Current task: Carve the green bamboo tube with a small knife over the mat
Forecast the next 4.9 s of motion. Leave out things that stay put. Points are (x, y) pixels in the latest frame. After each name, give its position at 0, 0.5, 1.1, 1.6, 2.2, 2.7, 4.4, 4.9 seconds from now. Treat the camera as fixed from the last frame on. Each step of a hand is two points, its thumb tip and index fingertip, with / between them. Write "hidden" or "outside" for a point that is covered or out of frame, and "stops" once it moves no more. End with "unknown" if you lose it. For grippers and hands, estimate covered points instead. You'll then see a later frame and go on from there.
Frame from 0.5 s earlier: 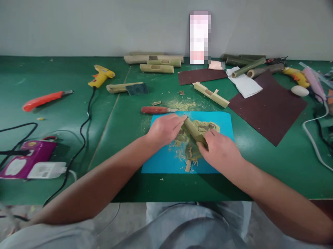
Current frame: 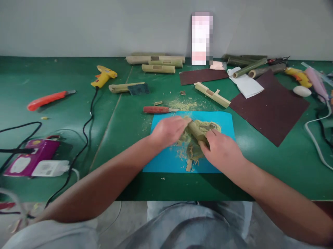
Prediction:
small knife blade: (189, 122) (192, 130) (187, 122) (186, 121) (185, 119) (188, 124) (192, 139) (185, 122)

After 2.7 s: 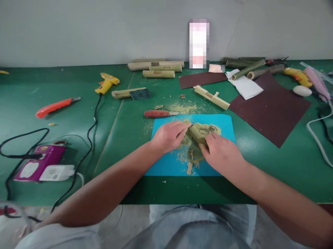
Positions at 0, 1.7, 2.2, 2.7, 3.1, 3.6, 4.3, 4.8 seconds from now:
small knife blade: (189, 127) (193, 141) (186, 125) (187, 127) (189, 129) (190, 132) (187, 123) (187, 124)
left hand: (187, 131)/(192, 126) (190, 139)/(195, 135) (185, 128)/(189, 124) unknown

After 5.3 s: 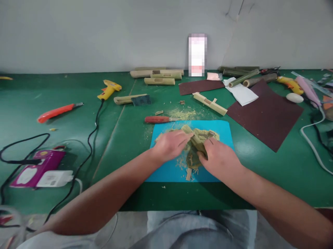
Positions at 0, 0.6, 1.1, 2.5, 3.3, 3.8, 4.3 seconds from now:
small knife blade: (189, 137) (190, 136) (190, 140) (190, 137) (187, 131) (187, 129) (192, 139)

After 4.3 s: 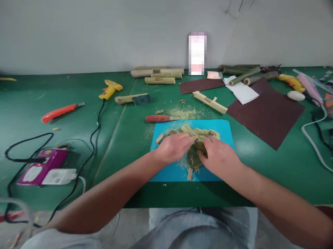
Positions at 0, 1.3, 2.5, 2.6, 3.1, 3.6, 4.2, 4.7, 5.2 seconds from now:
small knife blade: (193, 138) (191, 136) (192, 141) (185, 126) (193, 143) (186, 133) (184, 130) (189, 140) (190, 142)
left hand: (189, 136)/(193, 133) (188, 136)/(192, 132) (188, 140)/(193, 136) (186, 135)/(189, 131) (191, 143)/(195, 141) (187, 140)/(191, 136) (186, 139)/(189, 134) (188, 143)/(191, 139) (188, 145)/(191, 143)

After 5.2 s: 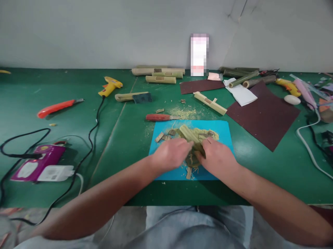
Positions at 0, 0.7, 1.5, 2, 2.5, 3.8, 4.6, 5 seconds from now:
small knife blade: (189, 142) (186, 136) (191, 142) (187, 135) (185, 131) (186, 135) (190, 141) (189, 140)
left hand: (187, 145)/(190, 143) (186, 142)/(190, 138) (189, 143)/(192, 139) (186, 139)/(189, 135) (187, 139)/(190, 136) (188, 141)/(191, 138) (188, 142)/(189, 141) (189, 143)/(192, 139)

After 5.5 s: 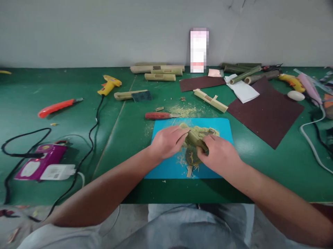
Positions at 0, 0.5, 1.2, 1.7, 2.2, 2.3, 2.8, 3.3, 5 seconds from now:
small knife blade: (186, 133) (189, 132) (184, 130) (187, 132) (183, 127) (189, 135) (186, 129) (194, 143) (190, 137)
left hand: (186, 135)/(189, 130) (187, 136)/(191, 132) (184, 131)/(187, 127) (187, 133)/(190, 130) (185, 132)/(188, 130) (189, 137)/(192, 135) (189, 136)/(191, 134) (190, 143)/(193, 141) (192, 139)/(195, 135)

